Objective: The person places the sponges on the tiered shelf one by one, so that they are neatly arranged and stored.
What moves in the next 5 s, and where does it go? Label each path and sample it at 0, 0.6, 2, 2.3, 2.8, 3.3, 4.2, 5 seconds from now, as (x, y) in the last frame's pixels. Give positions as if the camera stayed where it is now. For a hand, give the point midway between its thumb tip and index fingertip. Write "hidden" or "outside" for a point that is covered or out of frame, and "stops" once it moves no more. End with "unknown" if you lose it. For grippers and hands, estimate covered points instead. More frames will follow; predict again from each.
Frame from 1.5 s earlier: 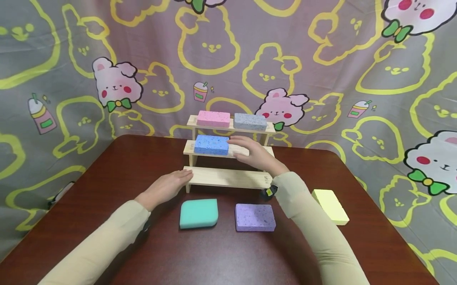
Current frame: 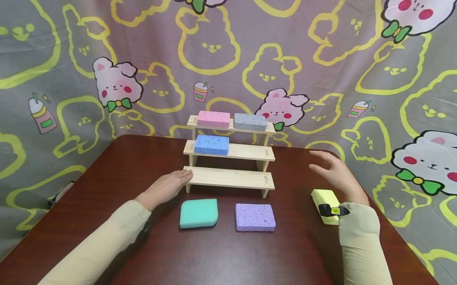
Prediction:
yellow sponge: (327, 203) (327, 203) (323, 198) (323, 197) (324, 193) (321, 182) (304, 164) (283, 151)
right hand: (310, 160) (323, 187) (320, 197) (322, 196) (324, 193) (322, 184) (307, 166) (286, 155)

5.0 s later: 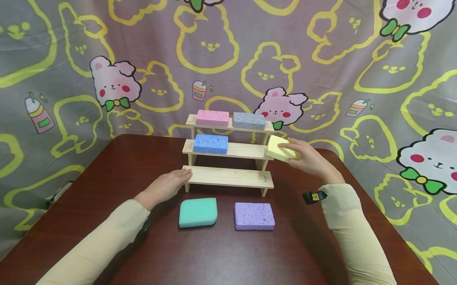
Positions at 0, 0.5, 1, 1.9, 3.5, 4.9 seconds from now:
yellow sponge: (283, 150) (269, 146) (256, 146) (249, 146) stops
right hand: (285, 153) (271, 150) (257, 150) (248, 149) (248, 149) (255, 187)

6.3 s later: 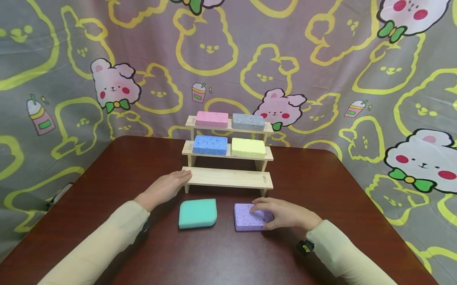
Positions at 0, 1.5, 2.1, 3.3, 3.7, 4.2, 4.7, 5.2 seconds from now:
purple speckled sponge: (253, 217) (247, 197) (233, 185) (212, 174) stops
right hand: (257, 222) (250, 201) (236, 189) (213, 178) stops

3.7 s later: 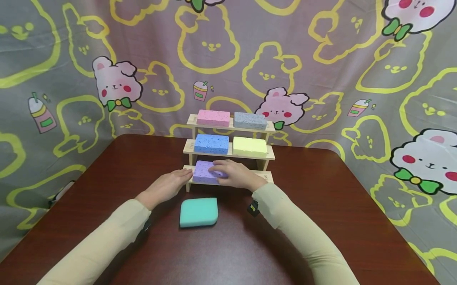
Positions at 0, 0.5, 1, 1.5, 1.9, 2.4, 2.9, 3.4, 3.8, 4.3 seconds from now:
teal sponge: (199, 212) (199, 212) (199, 212) (199, 212) (199, 212) (199, 212) (199, 212) (200, 213) (203, 213) (208, 211)
right hand: (213, 176) (213, 176) (213, 176) (214, 179) (211, 188) (206, 205) (203, 217) (205, 220) (208, 218) (214, 216)

